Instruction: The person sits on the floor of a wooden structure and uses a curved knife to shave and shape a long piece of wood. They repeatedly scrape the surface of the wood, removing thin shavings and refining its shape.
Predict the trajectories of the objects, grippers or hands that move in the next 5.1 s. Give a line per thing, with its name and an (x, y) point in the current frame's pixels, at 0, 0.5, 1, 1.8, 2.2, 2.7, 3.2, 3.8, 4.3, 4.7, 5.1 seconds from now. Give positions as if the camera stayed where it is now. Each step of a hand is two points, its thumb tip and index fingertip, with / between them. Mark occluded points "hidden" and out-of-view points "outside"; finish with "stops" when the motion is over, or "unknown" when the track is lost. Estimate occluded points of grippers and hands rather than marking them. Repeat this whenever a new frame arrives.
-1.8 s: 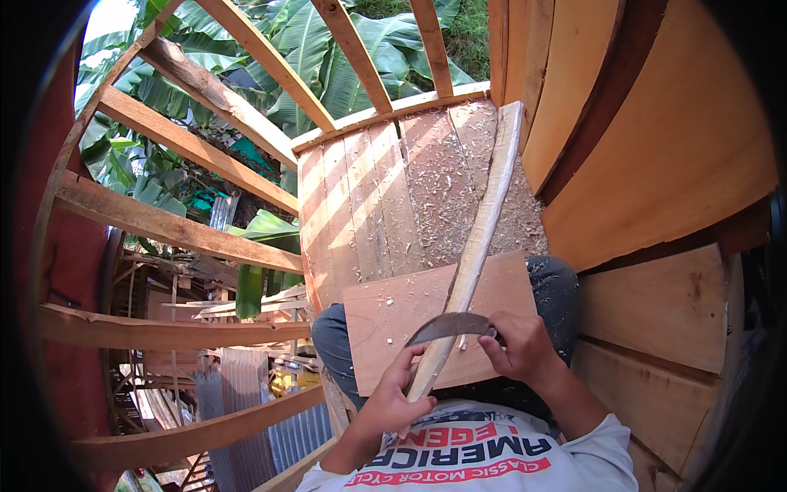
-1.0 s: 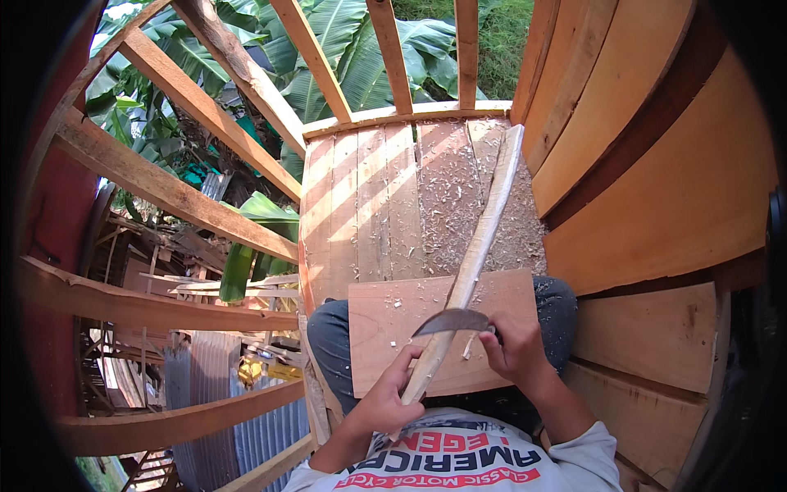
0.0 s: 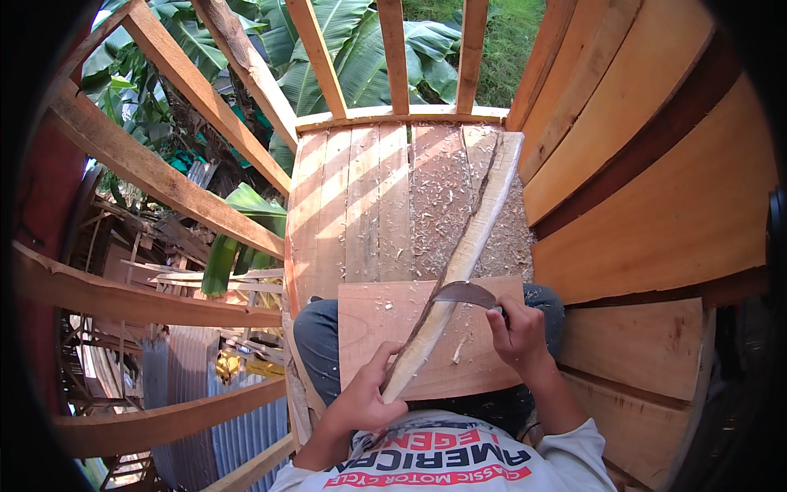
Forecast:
long pale wooden stick: (459, 268) (465, 270) (474, 269) (454, 269) (476, 275) (480, 279) (470, 281) (469, 280) (466, 280) (440, 285) (443, 277)
curved knife: (475, 294) (476, 291) (531, 250) (468, 300) (439, 365) (438, 367) (435, 365) (486, 292) (490, 286) (492, 307) (456, 337)
left hand: (399, 405)/(406, 352) (401, 410)/(413, 356) (400, 415)/(414, 363) (386, 404)/(393, 355) (393, 407)/(405, 355) (397, 406)/(409, 357) (403, 411)/(418, 359) (400, 412)/(415, 363) (400, 414)/(413, 365) (404, 419)/(431, 375) (419, 411)/(440, 368)
right hand: (480, 318)/(492, 319) (482, 311)/(498, 314) (492, 303)/(501, 312) (468, 315)/(489, 318) (458, 344)/(478, 346) (446, 369)/(470, 363) (444, 369)/(469, 363) (483, 307)/(498, 320) (491, 306)/(500, 322) (478, 331)/(485, 338) (451, 355)/(459, 353)

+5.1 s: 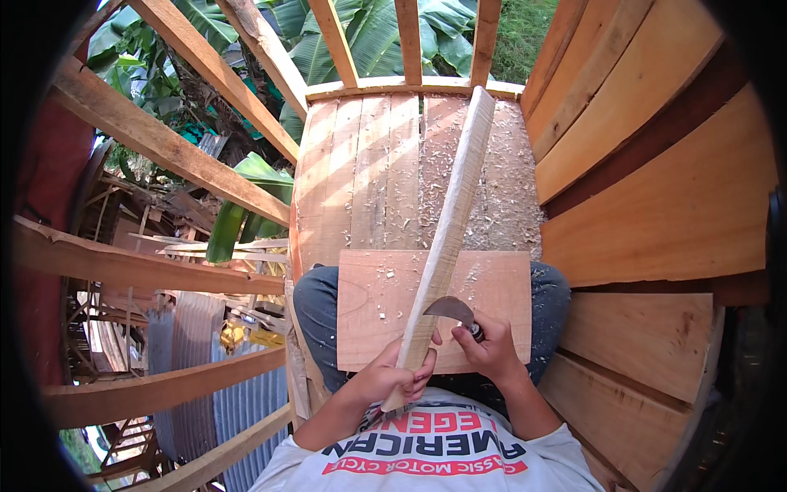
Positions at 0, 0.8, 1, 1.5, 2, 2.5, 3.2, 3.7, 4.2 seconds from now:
long pale wooden stick: (446, 246) (480, 236) (465, 233) (476, 228) (456, 222) (465, 236) (336, 255) (391, 303) (423, 287)
curved knife: (457, 310) (499, 308) (465, 329) (463, 344) (459, 334) (581, 230) (519, 287) (580, 258) (499, 303)
left hand: (414, 386)/(439, 341) (464, 381)/(454, 369) (459, 371)/(451, 358) (466, 372)/(463, 348) (462, 375)/(459, 341) (457, 393)/(443, 377) (466, 321)/(456, 301) (361, 319)/(350, 288) (393, 348)/(371, 331)
right hand: (451, 329)/(460, 327) (473, 321)/(483, 331) (467, 337)/(474, 336) (471, 324)/(484, 335) (478, 306)/(490, 322) (554, 234)/(564, 266) (470, 332)/(468, 331) (533, 307)/(533, 310) (496, 313)/(509, 322)

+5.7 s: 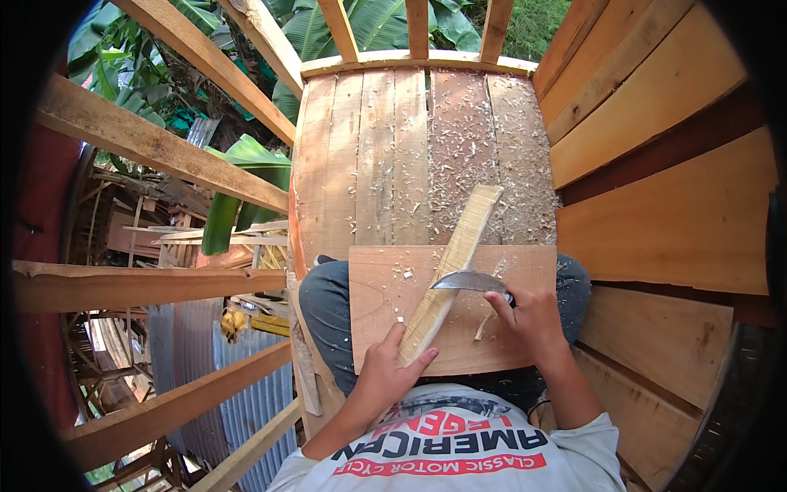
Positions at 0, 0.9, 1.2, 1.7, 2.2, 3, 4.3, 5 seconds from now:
curved knife: (477, 282) (471, 274) (568, 201) (467, 266) (478, 285) (484, 257) (514, 266) (489, 260)
right hand: (484, 296)/(507, 304) (481, 285)/(509, 291) (556, 221)/(566, 239) (483, 273)/(508, 278) (490, 297)/(513, 300) (492, 269)/(521, 269) (524, 277)/(544, 284) (495, 273)/(526, 273)

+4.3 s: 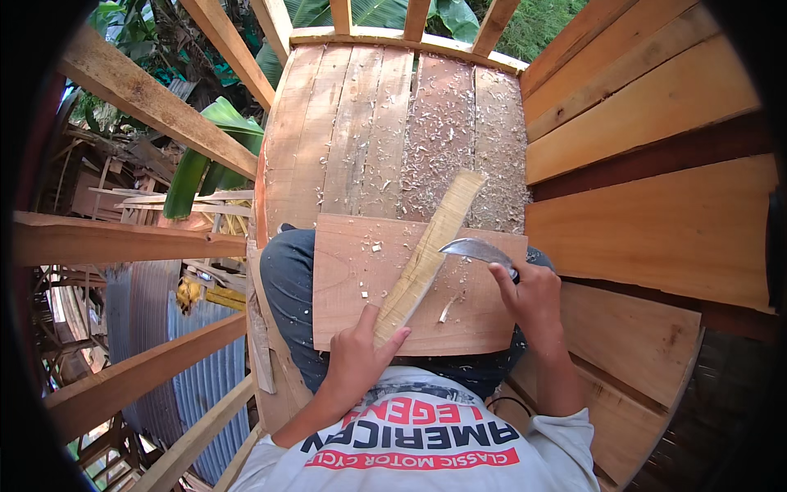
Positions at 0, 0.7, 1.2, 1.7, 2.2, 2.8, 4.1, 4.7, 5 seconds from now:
long pale wooden stick: (418, 273) (412, 270) (414, 274) (409, 275) (397, 269) (410, 274) (413, 280) (415, 281) (420, 282)
curved knife: (483, 251) (459, 242) (456, 254) (532, 184) (446, 236) (460, 251) (436, 273) (488, 206) (475, 223)
right hand: (493, 263)/(512, 273) (463, 256)/(493, 260) (470, 262)/(494, 268) (525, 201)/(543, 223) (446, 251)/(485, 252) (470, 257)/(498, 268) (466, 264)/(490, 267) (478, 242)/(499, 251) (473, 249)/(496, 257)

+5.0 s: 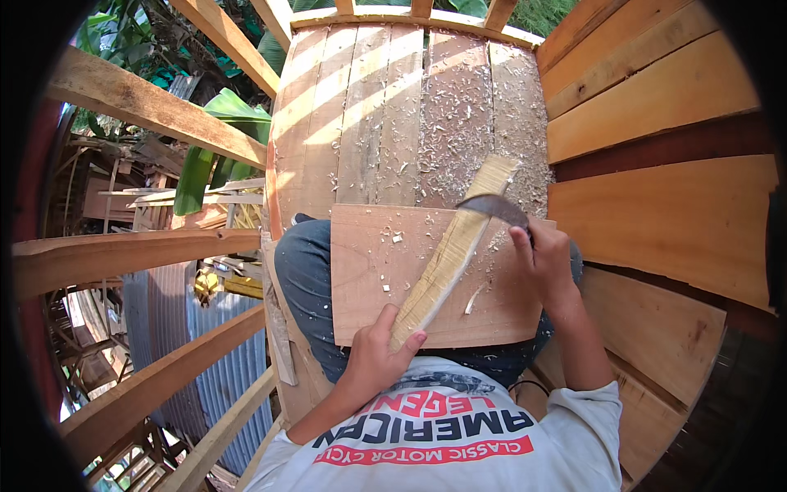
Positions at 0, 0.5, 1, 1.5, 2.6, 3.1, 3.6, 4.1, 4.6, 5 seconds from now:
long pale wooden stick: (443, 271) (443, 271) (439, 273) (439, 274) (430, 265) (431, 266) (422, 258) (429, 253) (435, 256) (446, 268)
curved knife: (499, 208) (482, 230) (466, 251) (475, 229) (486, 236) (519, 197) (577, 198) (501, 222) (493, 230) (505, 213)
left hand: (420, 331)/(403, 320) (423, 331)/(405, 316) (421, 332)/(402, 321) (420, 336)/(402, 326) (400, 336)/(393, 332) (404, 338)/(395, 331) (395, 335)/(394, 328) (403, 328)/(401, 317) (422, 332)/(401, 313) (430, 337)/(406, 315)
right hand: (498, 236)/(522, 243) (487, 251)/(513, 252) (490, 244)/(514, 245) (500, 225)/(519, 233) (517, 274)/(512, 278) (522, 268)/(517, 276) (554, 259)/(551, 264) (477, 283)/(482, 288) (493, 268)/(491, 267) (515, 238)/(530, 253)

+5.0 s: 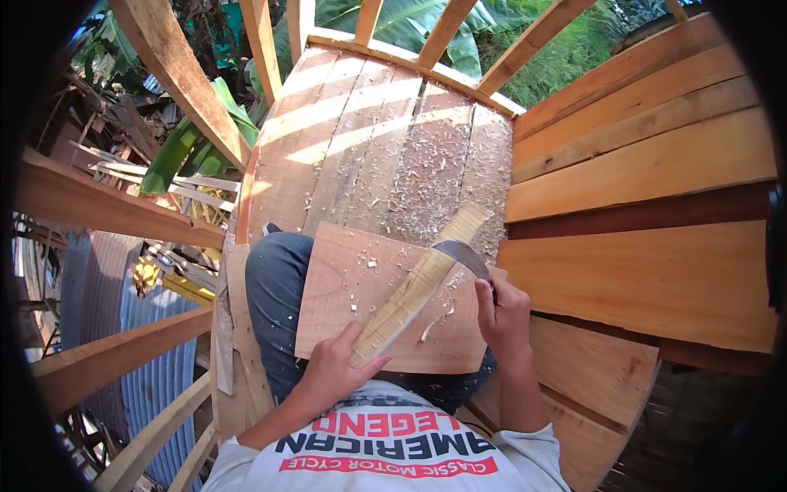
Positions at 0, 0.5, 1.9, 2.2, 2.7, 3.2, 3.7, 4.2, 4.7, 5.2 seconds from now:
long pale wooden stick: (409, 299) (415, 303) (411, 290) (433, 290) (419, 284) (440, 296) (414, 265) (454, 292) (434, 315) (443, 290)
curved knife: (470, 258) (482, 250) (419, 309) (459, 302) (462, 305) (470, 297) (462, 313) (491, 298) (610, 273) (460, 316)
left hand: (388, 360)/(366, 337) (388, 362)/(367, 342) (395, 355)/(381, 324) (416, 361)/(394, 325) (405, 356)/(383, 325) (427, 369)/(404, 335) (408, 349)/(390, 322) (430, 376)/(422, 339) (406, 386)/(400, 355) (409, 383)/(415, 347)
right hand: (476, 281)/(486, 295) (490, 261)/(513, 277) (423, 324)/(444, 329) (455, 316)/(490, 319) (474, 314)/(495, 322) (467, 307)/(501, 311) (466, 325)/(481, 328) (487, 313)/(517, 315) (596, 284)/(578, 307) (461, 328)/(501, 322)

